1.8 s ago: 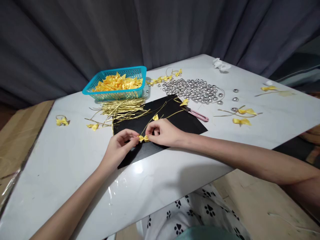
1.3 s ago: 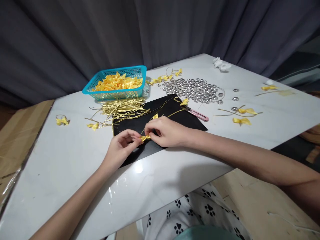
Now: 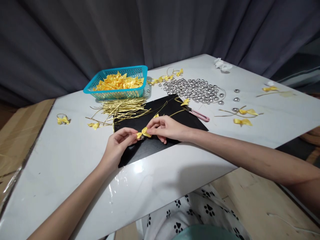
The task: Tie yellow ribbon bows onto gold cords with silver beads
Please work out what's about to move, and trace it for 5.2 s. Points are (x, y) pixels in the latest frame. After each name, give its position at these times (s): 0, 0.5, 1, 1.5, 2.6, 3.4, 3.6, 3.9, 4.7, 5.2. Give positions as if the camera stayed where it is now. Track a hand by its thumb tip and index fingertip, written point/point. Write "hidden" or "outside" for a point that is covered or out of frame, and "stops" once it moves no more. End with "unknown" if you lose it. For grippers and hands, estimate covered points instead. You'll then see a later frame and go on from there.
yellow ribbon bow: hidden hidden hidden hidden hidden (147, 131) (148, 126) (147, 126) (147, 135) (149, 138)
left hand: (139, 134)/(137, 134) (140, 135)/(137, 133) (144, 136)/(137, 137) (141, 135)/(132, 137) (108, 78)/(107, 77) (147, 120)/(143, 125) (147, 125)/(145, 125) (144, 125)/(142, 127) (144, 129)/(145, 131) (144, 136)/(145, 139)
right hand: (146, 132)/(147, 132) (146, 133)/(147, 130) (141, 136)/(145, 139) (142, 138)/(148, 142) (147, 151)/(152, 150) (146, 125)/(148, 126) (149, 121)/(152, 124) (149, 119)/(152, 124) (148, 132)/(147, 133) (150, 132)/(153, 134)

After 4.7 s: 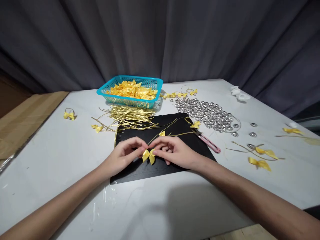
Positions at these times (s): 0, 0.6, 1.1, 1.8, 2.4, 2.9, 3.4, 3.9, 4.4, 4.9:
left hand: (148, 149)/(148, 150) (146, 155)/(146, 158) (145, 156)/(142, 162) (145, 158)/(143, 162) (144, 158)/(142, 164) (145, 156)/(142, 162) (146, 157)/(144, 163) (146, 156)/(143, 160) (147, 156)/(144, 159) (145, 154)/(142, 157)
right hand: (151, 152)/(150, 151) (153, 153)/(155, 155) (156, 151)/(159, 156) (155, 155)/(157, 159) (157, 154)/(161, 158) (154, 154)/(158, 157) (156, 150)/(162, 152) (154, 149)/(159, 150) (151, 155)/(149, 156) (153, 145)/(154, 148)

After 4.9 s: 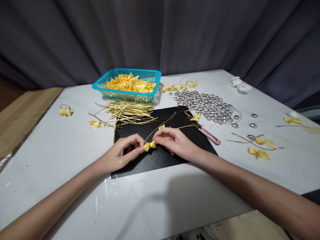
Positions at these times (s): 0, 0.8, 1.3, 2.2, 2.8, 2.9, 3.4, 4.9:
left hand: (145, 147)/(142, 151) (143, 146)/(141, 149) (149, 146)/(149, 146) (149, 145)/(145, 146) (145, 148)/(146, 148) (145, 148)/(147, 148) (146, 149)/(147, 151) (145, 149)/(143, 154)
right hand: (153, 139)/(154, 141) (152, 142)/(155, 145) (152, 141)/(154, 144) (153, 140)/(154, 143) (150, 144)/(152, 144) (149, 144)/(152, 145) (151, 141)/(154, 145) (149, 150)/(148, 150)

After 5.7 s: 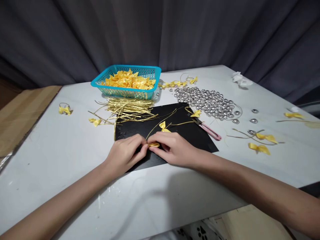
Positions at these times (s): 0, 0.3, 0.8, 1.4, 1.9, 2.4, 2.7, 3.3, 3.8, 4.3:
yellow ribbon bow: (154, 144) (152, 146) (151, 142) (151, 141) (149, 140) (149, 139) (150, 140) (128, 120) hidden hidden
thin gold cord: (161, 122) (161, 122) (161, 122) (161, 122) (161, 122) (161, 122) (161, 122) (158, 125) (154, 127) (154, 127)
left hand: (146, 145)/(144, 150) (146, 147)/(143, 152) (144, 144)/(142, 151) (146, 144)/(153, 136) (146, 139)/(148, 140) (148, 143)/(145, 139) (147, 144)/(146, 140) (129, 121)/(126, 121) (114, 73)/(113, 74) (113, 80)/(111, 78)
right hand: (151, 147)/(150, 148) (152, 147)/(150, 149) (152, 145)/(152, 143) (152, 143)/(155, 138) (152, 140)/(150, 137) (152, 141)/(151, 135) (152, 141)/(150, 137) (154, 139)/(155, 140) (156, 139)/(155, 142) (157, 141)/(155, 143)

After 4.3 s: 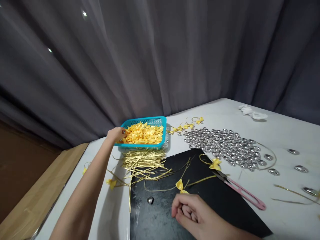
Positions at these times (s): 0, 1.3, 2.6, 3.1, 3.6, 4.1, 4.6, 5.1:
yellow ribbon bow: hidden (167, 219) (171, 220) (173, 224) (173, 225) (175, 226) (174, 221) (172, 222)
left hand: (126, 134)/(125, 132) (166, 216)/(164, 219) (170, 218)/(169, 219) (170, 219)/(167, 217) (168, 220)/(166, 222) (169, 224)/(166, 221) (168, 220)/(166, 220) (179, 232)/(174, 217)
right hand: (176, 217)/(174, 220) (169, 217)/(174, 219) (174, 214)/(169, 204) (176, 218)/(174, 215) (175, 216)/(177, 217) (175, 214)/(178, 216) (174, 211)/(177, 214) (174, 222)/(174, 219)

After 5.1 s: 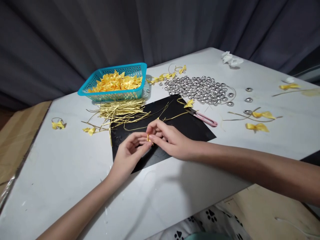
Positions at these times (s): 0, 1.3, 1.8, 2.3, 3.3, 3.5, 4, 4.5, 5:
yellow ribbon bow: (149, 139) (150, 142) (151, 144) (150, 146) (151, 143) (152, 143) (147, 134) (150, 138) (149, 137)
left hand: (154, 143)/(150, 138) (144, 143)/(145, 141) (146, 144)/(147, 144) (145, 144)/(144, 147) (144, 142)/(144, 145) (145, 142)/(144, 145) (141, 136)/(140, 140) stops
right hand: (149, 137)/(150, 136) (153, 138)/(151, 139) (154, 139)/(153, 142) (153, 141)/(155, 142) (153, 138)/(155, 141) (153, 138)/(155, 140) (142, 147)/(154, 153) (146, 147)/(152, 150) (150, 133)/(147, 128)

